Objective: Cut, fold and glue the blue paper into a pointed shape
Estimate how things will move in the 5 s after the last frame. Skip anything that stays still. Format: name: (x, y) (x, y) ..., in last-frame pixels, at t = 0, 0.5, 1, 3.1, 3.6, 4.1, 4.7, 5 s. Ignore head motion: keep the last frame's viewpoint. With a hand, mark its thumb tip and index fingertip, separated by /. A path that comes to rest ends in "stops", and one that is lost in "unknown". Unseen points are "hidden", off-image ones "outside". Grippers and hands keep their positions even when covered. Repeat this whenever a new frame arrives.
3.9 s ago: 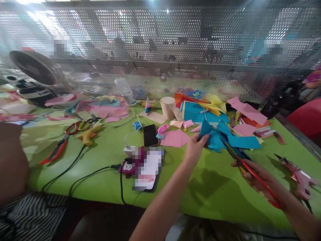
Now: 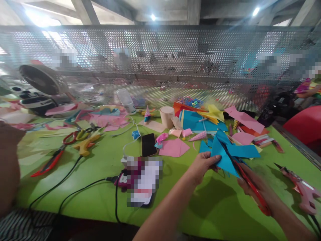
scissors with red and yellow handles: (244, 174) (245, 175) hidden (256, 172) (265, 170) stops
folded blue paper: (222, 155) (224, 157) (223, 157) (221, 159) (219, 155) (218, 161) (220, 157) (220, 158)
left hand: (223, 156)/(220, 162) (224, 157)/(221, 163) (225, 158)/(221, 164) (224, 159)/(216, 165) (217, 154)/(212, 160) (217, 153)/(214, 158) (216, 155)/(210, 160) (220, 156)/(216, 160)

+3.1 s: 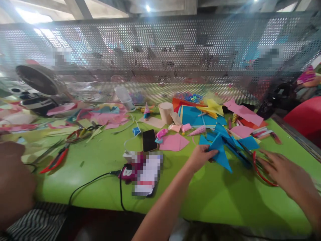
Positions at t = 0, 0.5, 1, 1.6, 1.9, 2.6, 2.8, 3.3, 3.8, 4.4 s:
scissors with red and yellow handles: (253, 163) (261, 160) stops
left hand: (222, 151)/(214, 157) (215, 147)/(210, 152) (215, 146)/(212, 151) (214, 147)/(209, 152) (218, 149)/(214, 152) (214, 142)/(211, 145) (213, 143)/(210, 144) (212, 143)/(210, 144) (211, 140)/(212, 145) (213, 141)/(210, 149)
right hand: (259, 159)/(257, 151) (222, 141)/(224, 142) (222, 146)/(223, 150) (224, 146)/(221, 143) (220, 149)/(219, 150) (221, 146)/(221, 146) (222, 146)/(222, 146) (223, 148)/(224, 144) (226, 149)/(223, 148) (225, 148)/(221, 147)

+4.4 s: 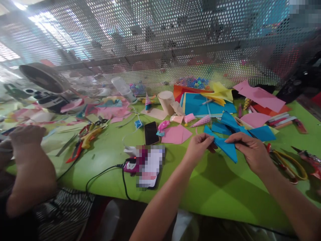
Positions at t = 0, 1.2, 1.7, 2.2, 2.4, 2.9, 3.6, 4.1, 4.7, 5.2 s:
folded blue paper: (225, 146) (222, 132) (224, 134) (224, 134) (225, 134) (221, 141) (220, 138) (224, 136) (220, 132) (208, 135)
left hand: (217, 136)/(214, 143) (217, 135)/(214, 142) (222, 139)/(218, 143) (222, 140)/(217, 145) (220, 139)/(216, 146) (221, 137)/(215, 146) (224, 140)/(214, 144) (219, 139)/(215, 147) (211, 131)/(209, 136) (190, 127)/(185, 129)
right hand: (232, 143)/(227, 142) (238, 136)/(231, 137) (234, 138)/(232, 137) (233, 136)/(233, 139) (237, 134)/(237, 138) (227, 143)/(228, 143) (229, 143)/(228, 136) (231, 137)/(233, 143) (227, 137)/(228, 142) (216, 140)/(223, 143)

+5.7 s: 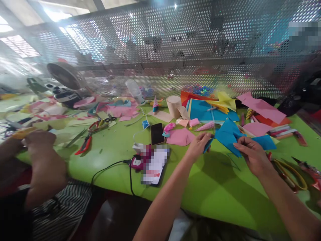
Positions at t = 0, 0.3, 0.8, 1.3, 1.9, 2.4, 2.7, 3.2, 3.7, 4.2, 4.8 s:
left hand: (211, 132)/(213, 139) (216, 139)/(213, 145) (217, 139)/(215, 147) (218, 138)/(218, 146) (226, 145)/(226, 145) (212, 139)/(218, 139) (214, 140)/(212, 137) (216, 141)/(211, 139) (222, 143)/(216, 140) (222, 139)/(216, 139) (222, 139)/(217, 139)
right hand: (233, 143)/(239, 147) (230, 145)/(234, 140) (232, 142)/(234, 135) (233, 146)/(229, 143) (234, 142)/(239, 137) (239, 140)/(242, 138) (241, 140)/(244, 138) (236, 144)/(239, 144) (227, 150)/(225, 149) (225, 151)/(223, 149) (228, 144)/(228, 142)

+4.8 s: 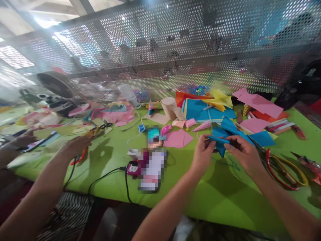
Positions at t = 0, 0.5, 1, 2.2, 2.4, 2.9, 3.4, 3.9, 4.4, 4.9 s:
folded blue paper: (220, 143) (221, 141) (220, 142) (221, 142) (219, 145) (227, 141) (229, 141) (222, 148) (223, 150) (224, 145)
left hand: (218, 140)/(213, 140) (220, 140)/(216, 137) (221, 141)/(217, 139) (219, 141)/(216, 139) (218, 143)/(218, 139) (226, 148)/(225, 148) (221, 147)/(219, 155) (220, 145)/(221, 148) (220, 148)/(224, 151) (218, 144)/(216, 152)
right hand: (225, 144)/(225, 141) (226, 144)/(226, 142) (226, 143)/(228, 141) (225, 144)/(228, 141) (224, 145)/(224, 141) (230, 141)/(231, 141) (232, 142)/(233, 138) (224, 148)/(224, 148) (226, 146)/(226, 144) (228, 143)/(226, 144)

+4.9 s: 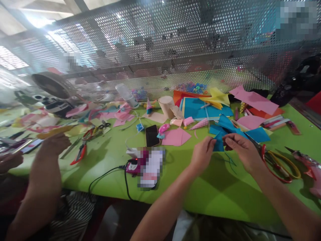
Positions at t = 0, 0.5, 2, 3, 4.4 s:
folded blue paper: (220, 142) (217, 139) (222, 145) (215, 144) (217, 149)
right hand: (224, 140)/(222, 141) (220, 143)/(223, 149) (223, 141)/(224, 141) (220, 144)/(222, 145) (219, 145)/(221, 146)

